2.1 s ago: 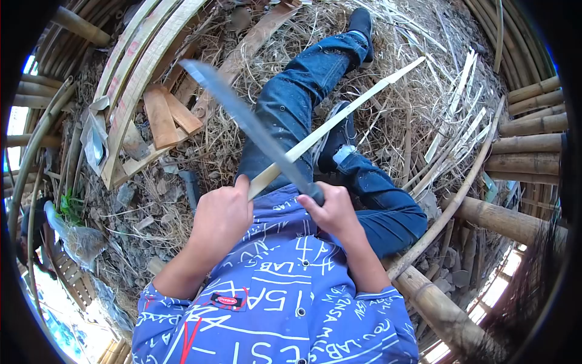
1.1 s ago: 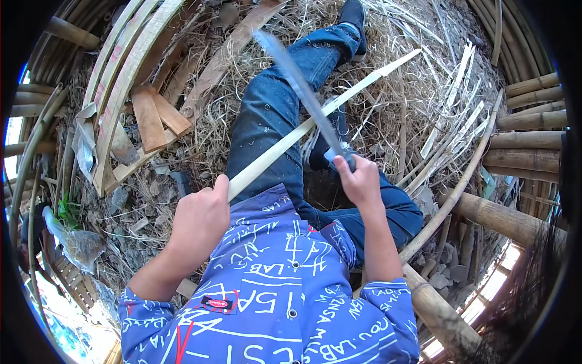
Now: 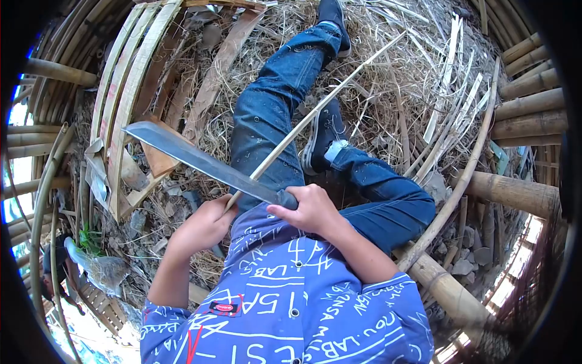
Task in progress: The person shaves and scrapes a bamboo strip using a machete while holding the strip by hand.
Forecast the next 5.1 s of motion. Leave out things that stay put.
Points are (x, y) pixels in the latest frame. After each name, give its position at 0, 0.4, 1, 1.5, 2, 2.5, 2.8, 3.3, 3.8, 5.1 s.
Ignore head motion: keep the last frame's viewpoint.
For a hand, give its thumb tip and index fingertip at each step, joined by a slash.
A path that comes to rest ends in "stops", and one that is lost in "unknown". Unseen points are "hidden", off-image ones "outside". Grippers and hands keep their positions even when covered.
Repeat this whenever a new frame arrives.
machete with dark handle: (223, 173) (286, 125) (259, 141) (270, 130) (307, 110) (361, 84) (364, 87) (264, 163) (271, 157) (327, 126)
long pale bamboo strip: (305, 122) (298, 122) (301, 121) (306, 120) (315, 108) (317, 105) (320, 106) (327, 110) (330, 117) (348, 108)
left hand: (238, 207)/(239, 210) (230, 208)/(227, 212) (235, 201)/(228, 208) (236, 200)/(230, 206) (233, 199)/(227, 205) (229, 202)/(224, 207) (234, 201)/(227, 208) (250, 205)/(242, 218) (260, 216)/(244, 218) (267, 215)/(259, 199)
right hand: (269, 207)/(291, 200) (317, 169)/(336, 174) (297, 181)/(319, 181) (303, 175)/(324, 177) (325, 152)/(338, 158) (367, 116)/(372, 135) (365, 122)/(366, 139) (292, 194)/(310, 190) (306, 186)/(328, 182) (348, 165)/(358, 177)

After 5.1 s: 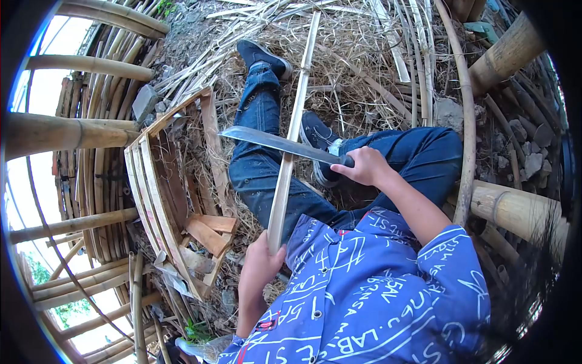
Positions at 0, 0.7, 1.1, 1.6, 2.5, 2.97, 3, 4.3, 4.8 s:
machete with dark handle: (296, 148) (308, 109) (271, 168) (287, 125) (286, 134) (269, 162) (275, 147) (305, 108) (284, 148)
long pale bamboo strip: (295, 126) (294, 128) (290, 123) (289, 117) (285, 116) (288, 125) (288, 125) (302, 125) (298, 123)
left hand: (285, 245)/(275, 235) (281, 248)/(277, 233) (275, 246)/(267, 236) (274, 244)/(268, 232) (272, 240)/(260, 230) (276, 244)/(265, 229) (276, 245)/(265, 230) (292, 244)/(286, 226) (286, 245)/(284, 223)
right hand: (331, 166)/(355, 166) (331, 130)/(349, 141) (313, 183)/(336, 179) (320, 148)/(339, 151) (318, 173)/(325, 168) (323, 165)/(326, 157) (326, 158)/(329, 151) (350, 134)/(352, 131) (339, 164)/(340, 157)

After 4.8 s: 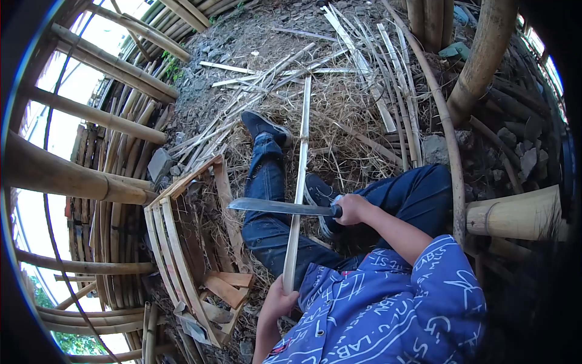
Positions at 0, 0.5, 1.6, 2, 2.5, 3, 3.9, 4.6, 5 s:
machete with dark handle: (291, 208) (303, 164) (273, 243) (270, 275) (304, 178) (320, 194) (289, 237) (298, 228) (292, 216)
long pale bamboo strip: (300, 187) (300, 186) (292, 189) (290, 192) (292, 197) (295, 196) (297, 196) (288, 204) (295, 199)
left hand: (298, 289)/(295, 272) (299, 295)/(296, 279) (279, 296)/(269, 282) (277, 295)/(267, 280) (283, 296)/(273, 289) (297, 292)/(287, 284) (301, 278)/(306, 282) (295, 278)/(297, 286) (302, 278)/(302, 286)
right hand: (339, 217)/(340, 211) (347, 177)/(351, 173) (320, 256)/(318, 248) (323, 270)/(321, 261) (338, 206)/(342, 204) (325, 214)/(335, 222) (320, 249)/(335, 245) (329, 240)/(347, 230) (322, 228)/(340, 218)

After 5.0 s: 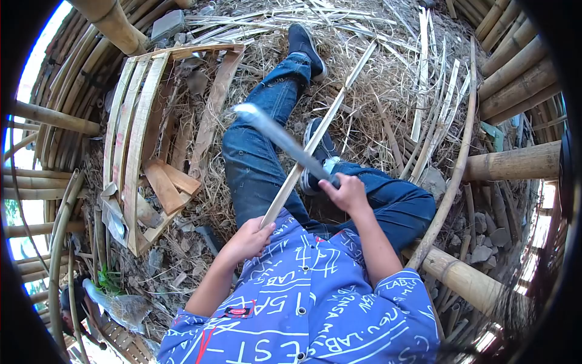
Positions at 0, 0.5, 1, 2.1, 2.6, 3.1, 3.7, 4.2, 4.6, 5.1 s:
machete with dark handle: (293, 148) (294, 160) (320, 129) (320, 115) (326, 107) (330, 104) (334, 106) (338, 102) (296, 142) (310, 125)
left hand: (275, 222)/(271, 230) (280, 220)/(274, 229) (276, 220)/(271, 230) (260, 215)/(255, 226) (257, 220)/(252, 233) (257, 229)/(252, 242) (257, 239)/(253, 251) (255, 246)/(250, 257) (254, 240)/(249, 251) (254, 244)/(251, 252)
right hand: (319, 180)/(335, 180) (316, 195)/(324, 199) (340, 162)/(349, 174) (336, 146)/(348, 159) (341, 132)/(355, 147) (345, 132)/(358, 145) (351, 131)/(365, 145) (354, 130)/(366, 146) (327, 170)/(343, 170) (328, 161)/(344, 166)

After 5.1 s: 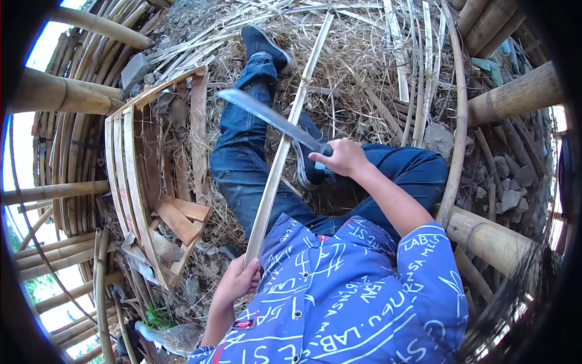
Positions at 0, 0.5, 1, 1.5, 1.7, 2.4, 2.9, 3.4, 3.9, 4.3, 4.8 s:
machete with dark handle: (282, 125) (305, 109) (285, 148) (277, 157) (275, 155) (309, 96) (289, 124) (240, 194) (288, 128) (237, 195) (261, 146)
long pale bamboo strip: (287, 136) (290, 138) (291, 132) (289, 132) (289, 132) (290, 134) (265, 140) (269, 146) (264, 149) (266, 148) (271, 141)
left hand: (257, 258)/(256, 266) (259, 256)/(259, 266) (261, 238)/(262, 252) (262, 241)/(260, 253) (262, 245)/(260, 257) (260, 250)/(258, 263) (238, 235)/(229, 241) (242, 238)/(236, 241) (240, 246)/(236, 250) (240, 242)/(236, 246) (244, 241)/(239, 245)
right hand: (309, 157)/(332, 154) (327, 132)/(352, 131) (319, 171)/(343, 165) (312, 181)/(332, 174) (314, 170)/(335, 160) (333, 117)/(357, 115) (320, 160)/(336, 166) (282, 210)/(302, 198) (324, 151)/(345, 153) (280, 209)/(303, 197) (297, 172)/(314, 164)

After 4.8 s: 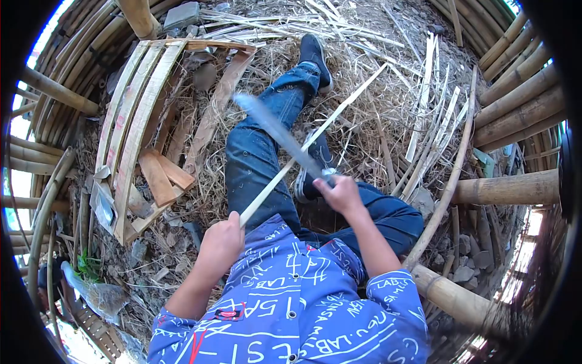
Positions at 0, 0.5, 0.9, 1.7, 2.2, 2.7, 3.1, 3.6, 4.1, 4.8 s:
machete with dark handle: (288, 144) (344, 112) (244, 177) (347, 126) (356, 124) (332, 121) (333, 118) (346, 106) (311, 131) (307, 148)
long pale bamboo strip: (308, 143) (308, 143) (309, 140) (309, 144) (312, 140) (311, 140) (308, 140) (310, 136) (305, 136) (305, 160)
left hand: (241, 223)/(234, 225) (235, 229)/(227, 231) (242, 219)/(235, 223) (237, 231)/(230, 236) (240, 226)/(233, 239) (241, 220)/(232, 228) (240, 225)/(234, 234) (240, 220)/(234, 227) (234, 211)/(221, 212) (251, 241)/(240, 248)
right hand: (314, 180)/(325, 179) (356, 141)/(363, 157) (282, 212)/(301, 212) (355, 158)/(369, 168) (371, 149)/(389, 154) (357, 145)/(373, 149) (354, 144)/(373, 146) (359, 127)/(375, 136) (335, 164)/(346, 172) (329, 202)/(333, 215)

